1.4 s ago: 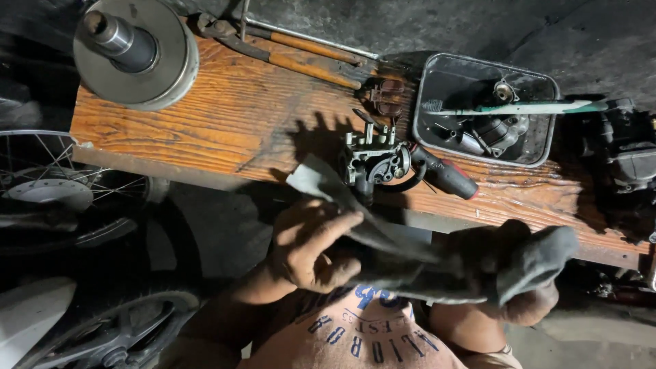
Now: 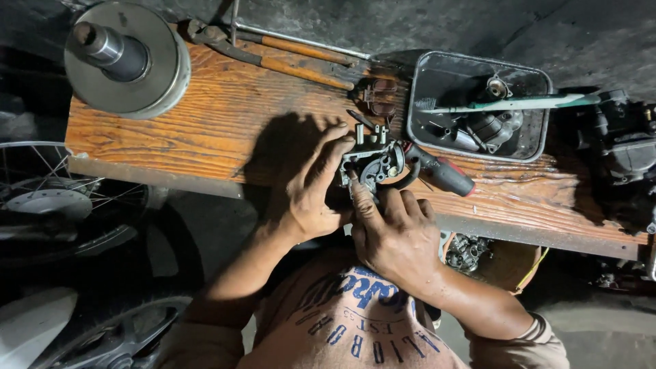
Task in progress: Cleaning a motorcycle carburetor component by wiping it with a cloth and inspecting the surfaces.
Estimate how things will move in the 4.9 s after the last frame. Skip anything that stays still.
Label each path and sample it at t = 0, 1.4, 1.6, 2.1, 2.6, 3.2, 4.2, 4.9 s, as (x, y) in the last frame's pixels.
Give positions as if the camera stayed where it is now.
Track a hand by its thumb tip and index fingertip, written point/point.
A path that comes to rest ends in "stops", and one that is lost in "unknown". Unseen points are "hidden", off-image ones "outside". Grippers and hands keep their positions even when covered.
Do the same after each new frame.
grey cloth rag: (361, 187) (362, 190) (362, 188) (362, 192) (377, 197) (375, 198) (383, 201) (390, 218)
left hand: (363, 179)/(356, 142) (351, 176)/(349, 140) (346, 171)/(348, 137) (342, 175)/(344, 140) (359, 181)/(347, 140) (360, 178)/(344, 137) (342, 179)/(345, 134) (335, 189)/(351, 127)
right hand: (363, 214)/(352, 182) (365, 216)/(354, 181) (363, 209)/(353, 166) (365, 217)/(348, 188) (386, 220)/(377, 192) (381, 202)/(378, 185) (389, 223)/(388, 212) (411, 188)/(398, 159)

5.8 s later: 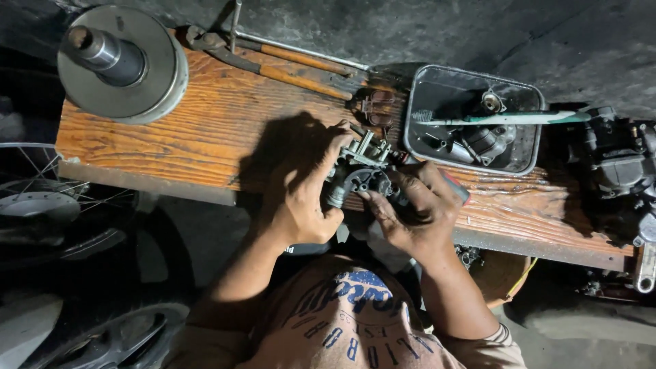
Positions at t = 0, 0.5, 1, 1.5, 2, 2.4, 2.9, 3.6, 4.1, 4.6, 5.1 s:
grey cloth rag: (387, 244) (388, 240) (391, 230) (395, 213) (398, 216) (380, 228) (378, 229) (375, 225) (402, 221) (381, 233) (370, 231)
metal carburetor body with black hose: (361, 172) (362, 171) (360, 173) (355, 174) (351, 170) (349, 168) (352, 167) (350, 166) (351, 176) (347, 182) (342, 177)
left hand: (336, 203)/(353, 141) (338, 206)/(345, 137) (338, 207)/(343, 139) (333, 208)/(341, 142) (323, 180)/(342, 135) (369, 217)/(340, 134) (361, 205)/(340, 128) (349, 197)/(344, 128) (354, 216)/(353, 144) (351, 221)/(354, 154) (347, 215)/(336, 147)
right hand: (375, 190)/(389, 180) (375, 188)/(388, 179) (406, 187)/(419, 182) (431, 170)/(436, 164) (418, 166)/(433, 157) (377, 169)/(375, 168) (400, 188)/(396, 179) (391, 194)/(387, 187) (446, 182)/(450, 179) (400, 170)/(392, 167) (381, 206)/(366, 168)

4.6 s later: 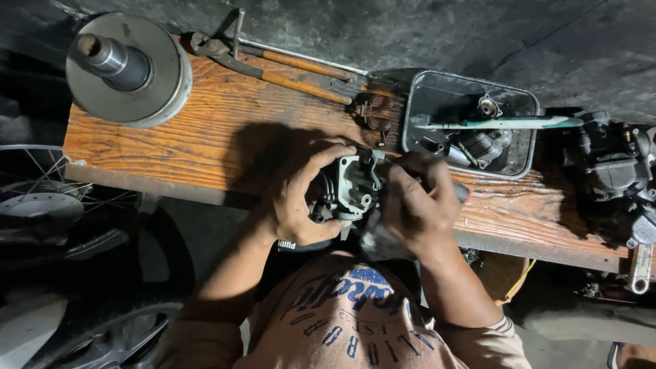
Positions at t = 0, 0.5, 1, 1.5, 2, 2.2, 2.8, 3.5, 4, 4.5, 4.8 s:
grey cloth rag: (379, 234) (369, 233) (364, 234) (377, 231) (370, 236) (371, 237) (365, 234) (363, 234) (373, 238) (369, 228) (355, 226)
left hand: (351, 222)/(353, 157) (346, 217)/(336, 150) (346, 223)/(341, 154) (345, 229)/(349, 162) (342, 228)/(345, 163) (341, 229)/(346, 157) (339, 230)/(347, 158) (345, 235)/(354, 161) (336, 242)/(350, 167) (356, 219)/(354, 160) (368, 232)/(356, 162)
right hand: (398, 173)/(390, 170) (379, 208)/(365, 171) (378, 215)/(370, 165) (379, 180)/(387, 157) (384, 183)/(386, 176) (386, 184)/(379, 174) (395, 213)/(384, 193) (389, 209)/(375, 182) (390, 208)/(386, 212) (392, 200)/(392, 182) (373, 197)/(369, 183)

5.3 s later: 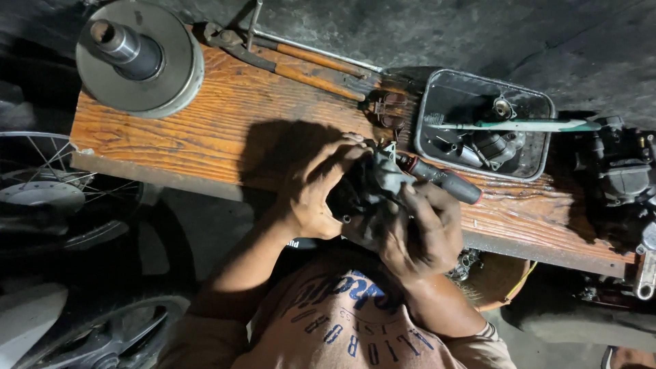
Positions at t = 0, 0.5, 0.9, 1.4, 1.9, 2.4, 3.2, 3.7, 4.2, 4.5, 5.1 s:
grey cloth rag: (377, 200) (367, 223) (366, 228) (363, 231) (373, 238) (394, 230) (385, 226) (387, 223) (361, 227) stops
metal carburetor body with black hose: (365, 178) (369, 178) (368, 179) (372, 179) (372, 183) (370, 178) (371, 181) (357, 167) (355, 159) stops
left hand: (377, 220)/(365, 156) (382, 232)/(373, 159) (380, 216)/(373, 155) (376, 213)/(370, 157) (384, 212)/(373, 162) (371, 204)/(369, 155) (370, 200)/(375, 157) (370, 205)/(349, 142) (360, 194)/(341, 138) (350, 187)/(335, 135) (356, 193)/(333, 136)
right hand: (396, 203)/(405, 190) (382, 210)/(384, 186) (384, 201)/(387, 166) (371, 212)/(373, 174) (374, 209)/(379, 193) (411, 205)/(423, 192) (402, 177)/(409, 171) (425, 173)/(442, 171) (376, 197)/(367, 191) (376, 198)/(375, 192) (381, 194)/(380, 189)

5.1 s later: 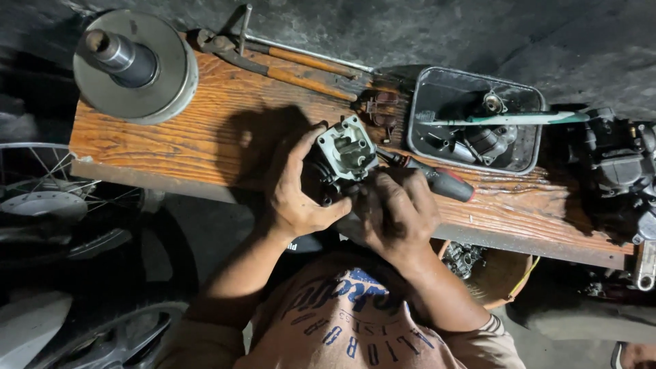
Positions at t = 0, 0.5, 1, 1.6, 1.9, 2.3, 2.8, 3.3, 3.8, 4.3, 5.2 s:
grey cloth rag: (355, 221) (354, 220) (352, 216) (351, 221) (351, 222) (350, 222) (344, 216) (347, 222) (366, 209) (343, 220) (346, 218)
metal carburetor body with black hose: (342, 158) (338, 154) (338, 153) (339, 155) (323, 147) (325, 146) (313, 147) (325, 158) (313, 150) (322, 156) (318, 145)
left hand: (351, 191)/(324, 135) (347, 188)/(311, 130) (346, 187)/(309, 130) (348, 176)/(317, 128) (350, 183)/(297, 109) (348, 189)/(298, 108) (358, 188)/(290, 115) (349, 187)/(296, 139) (337, 184)/(273, 124) (345, 184)/(288, 135) (336, 176)/(283, 118)
right hand: (374, 191)/(374, 186) (373, 185)/(374, 173) (362, 195)/(373, 189) (369, 190)/(367, 189) (368, 179)/(369, 178) (364, 180)/(363, 179) (355, 189)/(355, 178) (364, 189)/(359, 187) (404, 170)/(395, 167) (360, 193)/(359, 179) (351, 184)/(360, 164)

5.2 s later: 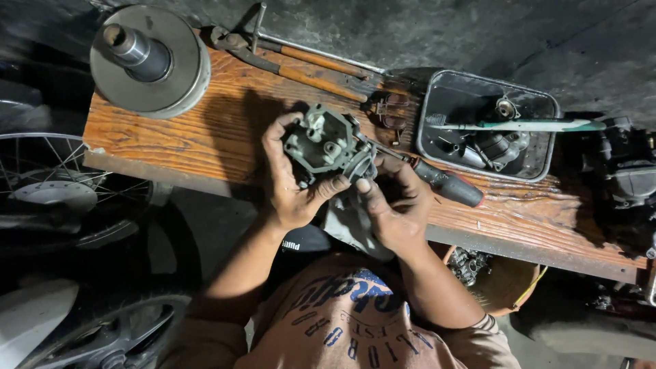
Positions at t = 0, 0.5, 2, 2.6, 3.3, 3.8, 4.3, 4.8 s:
grey cloth rag: (353, 219) (363, 225) (362, 217) (354, 228) (363, 222) (361, 224) (375, 221) (364, 216)
metal carburetor body with black hose: (328, 146) (356, 155) (347, 146) (347, 146) (350, 146) (354, 151) stops
left hand: (344, 177)/(294, 117) (361, 191)/(332, 137) (354, 173)/(313, 129) (333, 172)/(321, 135) (349, 157)/(327, 143) (349, 153)/(338, 148) (352, 158)/(341, 156) (344, 155)/(341, 154)
right hand: (359, 186)/(369, 166) (394, 175)/(399, 170) (378, 186)/(381, 181) (367, 188)/(362, 177) (373, 182)/(368, 178) (371, 190)/(368, 189) (394, 186)/(388, 182) (369, 185)/(384, 160)

